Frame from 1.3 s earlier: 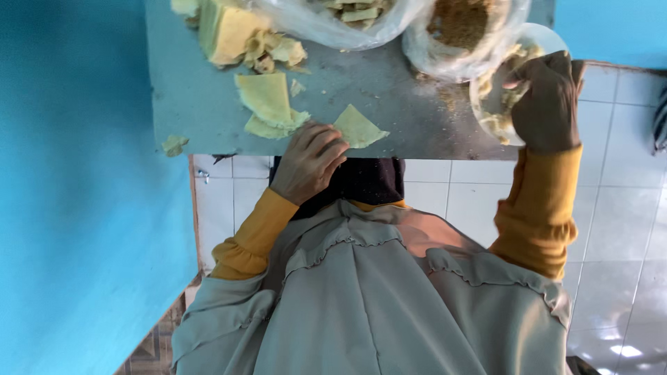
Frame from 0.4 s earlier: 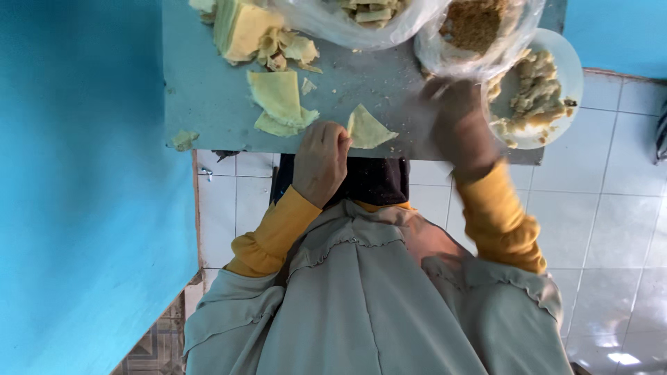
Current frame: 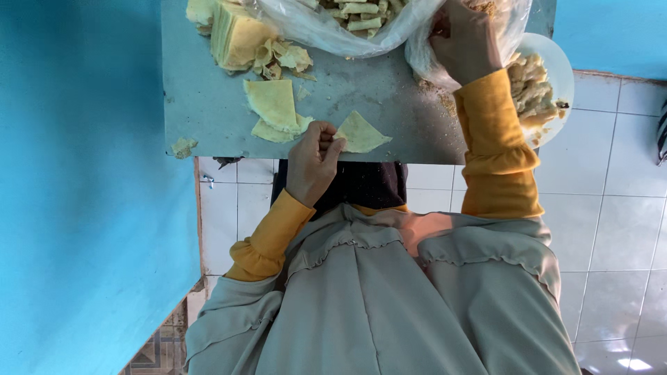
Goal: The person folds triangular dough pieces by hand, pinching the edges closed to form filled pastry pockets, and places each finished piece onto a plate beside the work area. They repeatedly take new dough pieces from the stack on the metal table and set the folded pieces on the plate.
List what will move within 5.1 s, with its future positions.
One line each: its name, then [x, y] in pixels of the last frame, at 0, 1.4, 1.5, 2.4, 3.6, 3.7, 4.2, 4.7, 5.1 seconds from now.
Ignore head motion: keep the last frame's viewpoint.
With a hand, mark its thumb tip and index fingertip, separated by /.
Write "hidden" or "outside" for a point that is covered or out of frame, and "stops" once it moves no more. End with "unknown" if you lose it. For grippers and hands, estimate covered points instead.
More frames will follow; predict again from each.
left hand: [343, 139]/[333, 132] [350, 153]/[354, 137] [353, 157]/[357, 138] [357, 150]/[356, 135] [355, 145]/[353, 117] [353, 135]/[350, 111] [279, 126]/[266, 101] [281, 127]/[261, 107] [278, 128]/[262, 107]
right hand: [433, 30]/[434, 11] [389, 136]/[386, 109] [390, 134]/[388, 104] [367, 139]/[359, 109] [371, 143]/[367, 115] [371, 138]/[369, 105] [377, 79]/[368, 44] [289, 107]/[282, 75] [289, 94]/[286, 69]

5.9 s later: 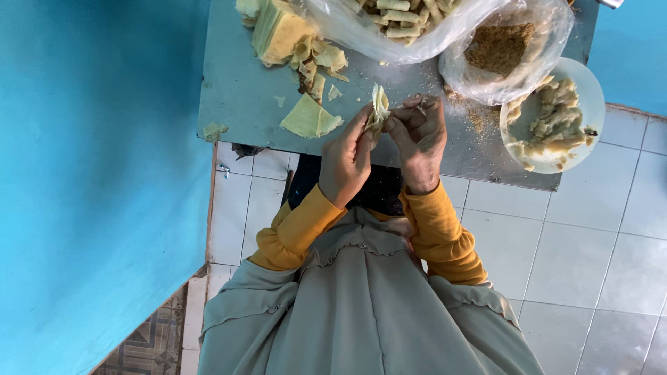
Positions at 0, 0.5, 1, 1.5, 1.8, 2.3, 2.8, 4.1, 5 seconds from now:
triangular dough wrapper: hidden hidden hidden [394, 123] [390, 111] [379, 136] [377, 141] stops
thin stack of dough wrappers: [377, 108] [385, 112] [380, 116] [356, 119] [300, 93] stops
left hand: [370, 130]/[369, 102] [373, 144]/[374, 114] [376, 141]/[376, 121] [352, 126]/[351, 118] [303, 111]/[282, 88] [364, 160]/[366, 152] [359, 166]/[363, 155] [352, 146]/[346, 140] [348, 148]/[348, 140]
right hand: [389, 123]/[408, 105] [386, 128]/[410, 111] [392, 129]/[408, 114] [401, 126]/[421, 104] [394, 130]/[406, 113] [574, 138]/[555, 110] [544, 136]/[514, 121] [498, 54]/[490, 44] [492, 42]/[500, 30]

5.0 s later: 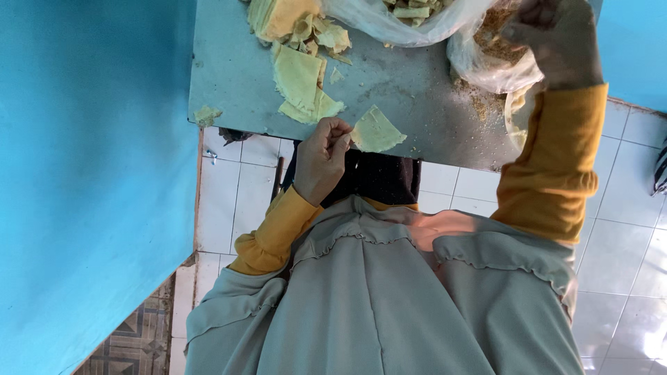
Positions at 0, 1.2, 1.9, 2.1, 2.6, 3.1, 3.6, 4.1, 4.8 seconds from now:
triangular dough wrapper: [376, 131] [376, 128] [372, 124] [374, 121] [372, 119] [373, 118] [374, 108] hidden hidden
thin stack of dough wrappers: [298, 77] [298, 77] [298, 77] [298, 77] [298, 77] [298, 77] [298, 77] [293, 76] [357, 105]
left hand: [345, 136]/[346, 127] [362, 155]/[371, 136] [366, 147]/[369, 132] [363, 134]/[366, 123] [361, 134]/[361, 128] [361, 147]/[366, 122] [340, 117]/[333, 83] [300, 116]/[277, 96] [344, 111]/[348, 105]
right hand: [496, 26]/[506, 14] [401, 137]/[398, 111] [377, 139]/[378, 111] [379, 132]/[380, 99] [385, 134]/[379, 111] [389, 141]/[385, 117] [387, 120]/[390, 78] [308, 101]/[306, 53] [378, 127]/[386, 102]

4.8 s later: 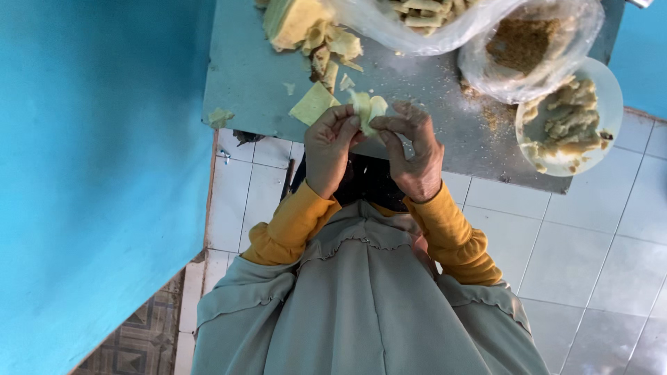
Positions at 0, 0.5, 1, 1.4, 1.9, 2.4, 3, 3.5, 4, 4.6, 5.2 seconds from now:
triangular dough wrapper: hidden [402, 114] [389, 124] [388, 126] [389, 127] [388, 129] [386, 125] [389, 121] [391, 126] [394, 126] [386, 122]
thin stack of dough wrappers: [366, 111] [344, 113] [309, 90] stops
left hand: [354, 116]/[359, 110] [319, 106]/[318, 99] [368, 153]/[369, 143] [368, 156]/[371, 145] [372, 156]/[378, 142] [373, 157]/[381, 142] [369, 137]/[363, 126] [374, 133]/[366, 126] [372, 127]/[364, 121] [369, 130]/[367, 121] [363, 130]/[367, 122]
right hand: [387, 133]/[396, 109] [426, 116]/[440, 89] [526, 130]/[507, 106] [550, 133]/[541, 117] [421, 125]/[398, 106] [414, 125]/[389, 102] [404, 138]/[386, 117] [410, 150]/[386, 127] [535, 43]/[528, 28] [509, 38]/[519, 17] [392, 135]/[389, 128]

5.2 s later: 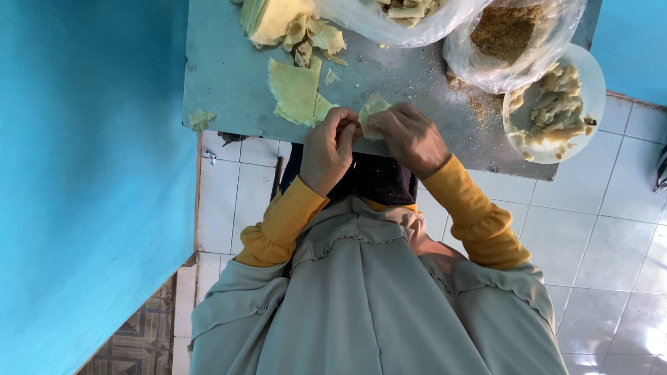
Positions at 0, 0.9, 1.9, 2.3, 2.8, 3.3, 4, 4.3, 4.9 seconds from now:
triangular dough wrapper: [373, 116] [380, 115] [376, 113] [377, 113] [376, 110] [378, 91] hidden hidden hidden
triangular dough wrapper: hidden hidden hidden hidden hidden hidden hidden [343, 89] [427, 97]
thin stack of dough wrappers: [294, 87] [294, 87] [294, 87] [294, 87] [294, 87] [294, 87] [288, 83] [308, 97] [301, 93]
left hand: [351, 125]/[354, 116] [366, 135]/[374, 123] [366, 119]/[368, 113] [365, 119]/[366, 111] [367, 134]/[368, 112] [345, 101]/[334, 58] [267, 94]/[271, 75] [302, 98]/[304, 84] [303, 94]/[296, 78]
right hand: [380, 129]/[377, 122] [392, 133]/[392, 102] [381, 114]/[381, 81] [384, 110]/[392, 79] [391, 118]/[386, 96] [399, 105]/[387, 67] [300, 104]/[298, 73] [361, 88]/[368, 53] [431, 102]/[441, 78]

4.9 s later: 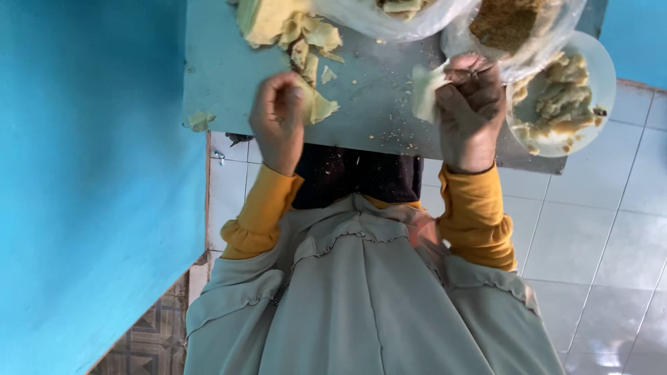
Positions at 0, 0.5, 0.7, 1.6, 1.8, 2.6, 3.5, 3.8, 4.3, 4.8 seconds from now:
triangular dough wrapper: [427, 92] [379, 121] [379, 122] [385, 121] [379, 123] [379, 121] [382, 121] [369, 124] [382, 121] [382, 116]
thin stack of dough wrappers: [299, 92] [285, 62] stops
left hand: [304, 92]/[296, 77] [364, 152]/[364, 137] [365, 153]/[365, 138] [369, 154]/[374, 136] [368, 153]/[372, 137] [358, 125]/[349, 117] [354, 122]/[352, 112] [349, 124]/[349, 114] [351, 128]/[359, 120] [368, 142]/[377, 126]
right hand: [432, 96]/[441, 72] [563, 119]/[543, 92] [546, 112]/[540, 94] [414, 115]/[387, 87] [403, 128]/[379, 97] [427, 122]/[412, 109] [497, 15]/[504, 3] [380, 121]/[386, 113] [408, 125]/[411, 108] [402, 130]/[401, 105]

